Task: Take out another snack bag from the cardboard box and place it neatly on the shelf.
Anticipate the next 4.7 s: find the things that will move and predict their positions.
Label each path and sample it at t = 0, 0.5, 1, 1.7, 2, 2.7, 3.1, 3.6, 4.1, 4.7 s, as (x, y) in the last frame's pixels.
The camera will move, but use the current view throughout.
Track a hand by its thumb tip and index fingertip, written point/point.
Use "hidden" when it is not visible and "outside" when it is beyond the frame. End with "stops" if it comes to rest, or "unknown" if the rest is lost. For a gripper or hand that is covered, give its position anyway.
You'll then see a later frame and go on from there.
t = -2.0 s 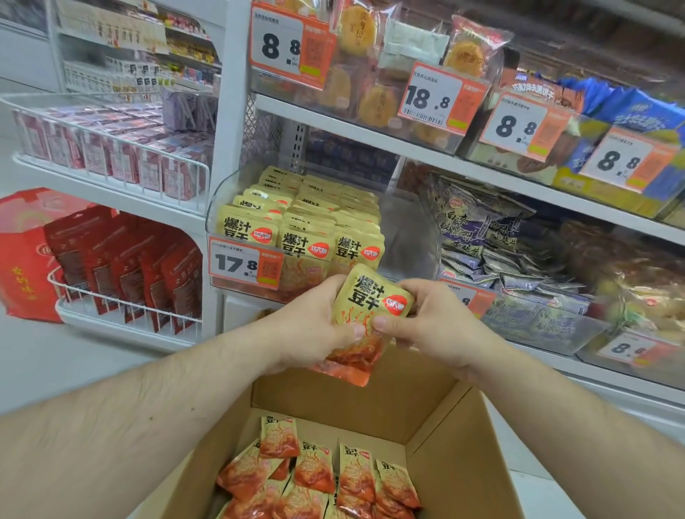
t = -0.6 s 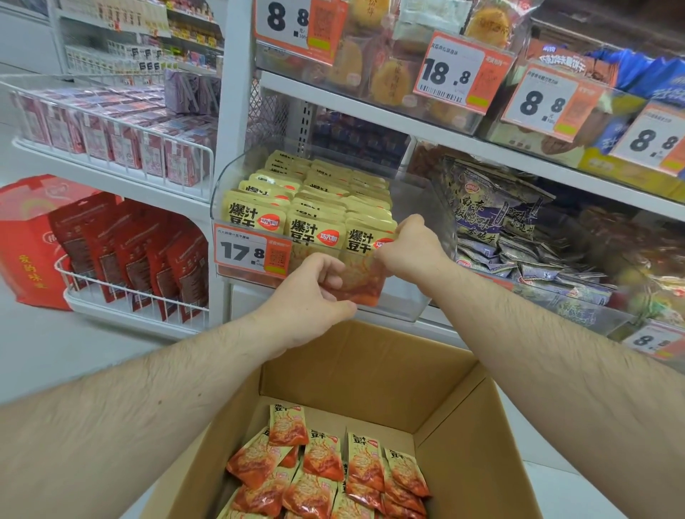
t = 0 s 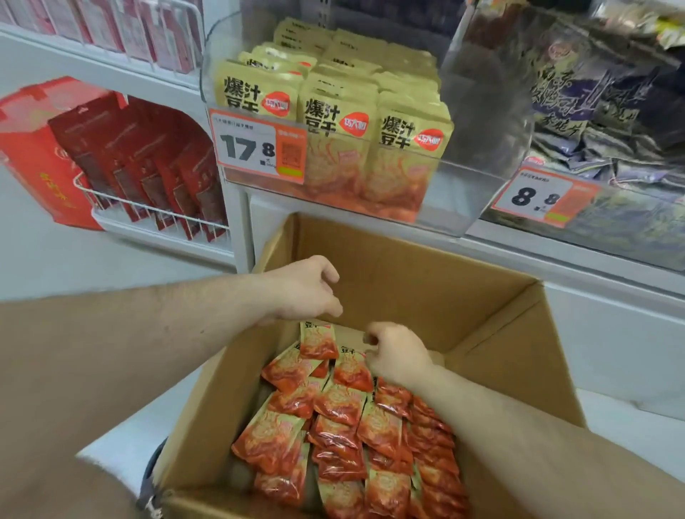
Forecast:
yellow and orange snack bags: (318, 340) (318, 340) (326, 342) (316, 305) (302, 296) (310, 297) (369, 282) (409, 244) (494, 101) (435, 128)
left hand: (345, 309)/(341, 280) (325, 326)/(321, 308) (353, 330)/(351, 322) (328, 308)/(333, 290) (316, 298)/(317, 282) (310, 295)/(312, 282) (371, 293)/(382, 275) (407, 252)/(417, 191) (385, 192)/(386, 145) (374, 196)/(381, 155)
right hand: (374, 351)/(369, 344) (377, 375)/(367, 367) (435, 393)/(430, 391) (376, 317)/(366, 323) (325, 342)/(337, 358) (397, 342)/(392, 335) (391, 318)/(400, 324) (407, 255)/(409, 227) (495, 117)/(507, 85) (434, 137)/(443, 114)

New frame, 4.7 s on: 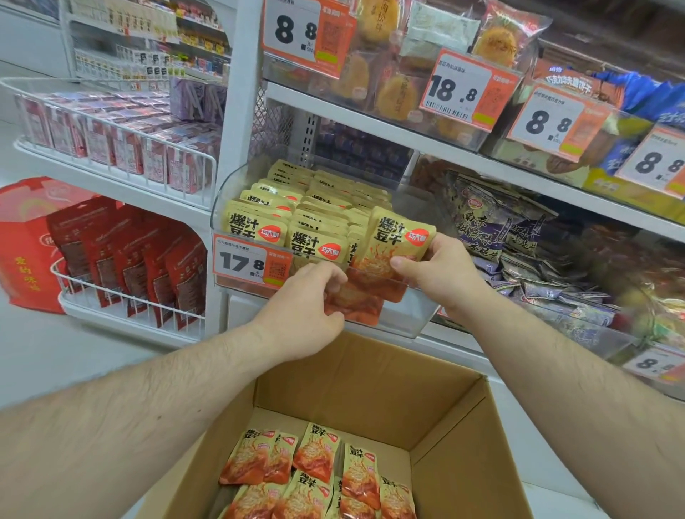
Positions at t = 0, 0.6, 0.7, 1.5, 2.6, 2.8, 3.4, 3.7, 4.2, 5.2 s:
yellow and orange snack bags: (391, 255) (377, 264) (372, 269) (363, 281) stops
left hand: (344, 308)/(350, 277) (317, 299)/(328, 270) (315, 302)/(328, 274) (313, 300)/(326, 278) (350, 230)/(329, 214) (355, 224)/(333, 212) (391, 234)/(368, 208) (390, 241)/(369, 211) (390, 239)/(368, 211) (391, 234)/(374, 206)
right hand: (390, 262)/(395, 247) (388, 241)/(389, 227) (387, 246)/(388, 233) (381, 259)/(376, 246) (396, 211)/(359, 245) (404, 212)/(356, 247) (388, 202)/(355, 227) (389, 187)/(355, 212) (395, 184)/(361, 217) (399, 210)/(375, 237)

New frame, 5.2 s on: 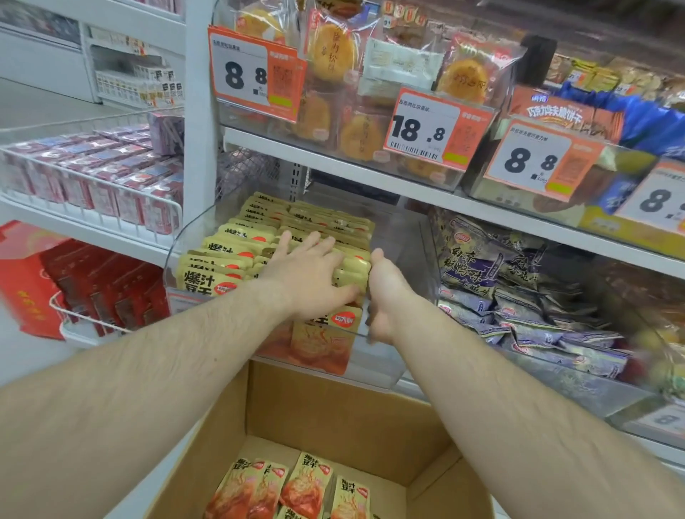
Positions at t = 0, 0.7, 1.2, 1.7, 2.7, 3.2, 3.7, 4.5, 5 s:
yellow and orange snack bags: hidden hidden (340, 459) (277, 460) (318, 447) (327, 419) (331, 420) (418, 281) (404, 267)
left hand: (361, 282)/(348, 246) (290, 440)/(298, 433) (286, 462)/(286, 466) (287, 481)/(289, 465) (313, 432)/(328, 445) (333, 450)/(339, 411) (328, 467)/(341, 397) (338, 356)/(354, 313) (323, 356)/(314, 327)

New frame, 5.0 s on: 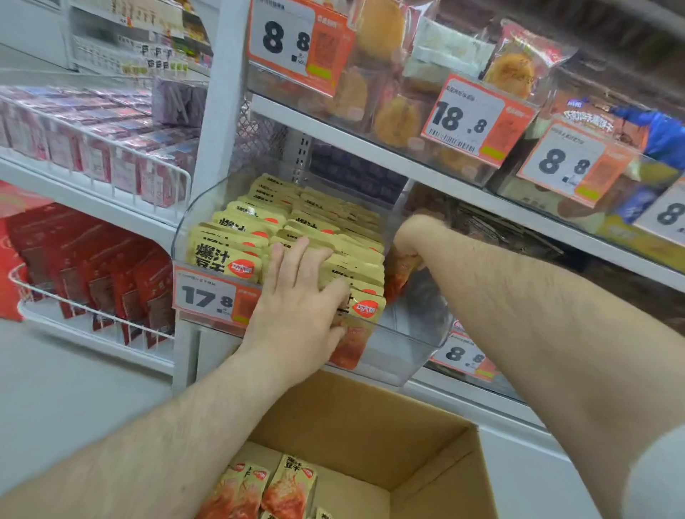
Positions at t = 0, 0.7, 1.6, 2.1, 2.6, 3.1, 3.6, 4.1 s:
yellow and orange snack bags: (413, 264) (393, 253) (397, 244) stops
yellow and orange snack bags: (290, 488) (290, 488) (290, 488) (290, 488) (290, 488) (298, 490) (277, 460) (253, 460)
left hand: (336, 348)/(329, 317) (329, 339)/(310, 314) (331, 338)/(311, 313) (331, 328)/(326, 287) (309, 484)/(322, 444) (311, 518)/(313, 489) (288, 476)/(289, 474) (273, 487)/(281, 456)

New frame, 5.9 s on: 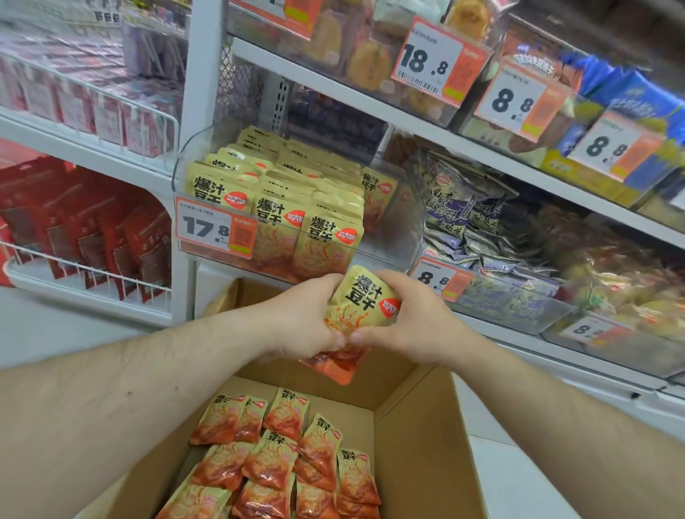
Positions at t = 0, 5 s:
yellow and orange snack bags: (354, 323) (375, 209)
yellow and orange snack bags: (286, 413) (257, 375)
left hand: (346, 339)/(361, 294) (254, 385)/(264, 371)
right hand: (346, 342)/(355, 282) (305, 468)/(315, 464)

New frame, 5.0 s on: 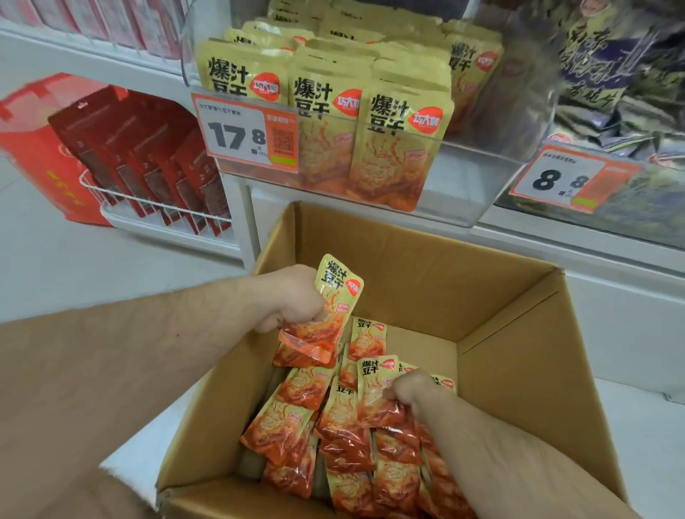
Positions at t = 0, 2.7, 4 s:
yellow and orange snack bags: (324, 307) (468, 94) (477, 60)
left hand: (320, 319)/(330, 305) (360, 141)/(367, 105) (364, 154)/(378, 121)
right hand: (384, 396)/(394, 391) (490, 66)/(487, 65) (467, 80)/(453, 88)

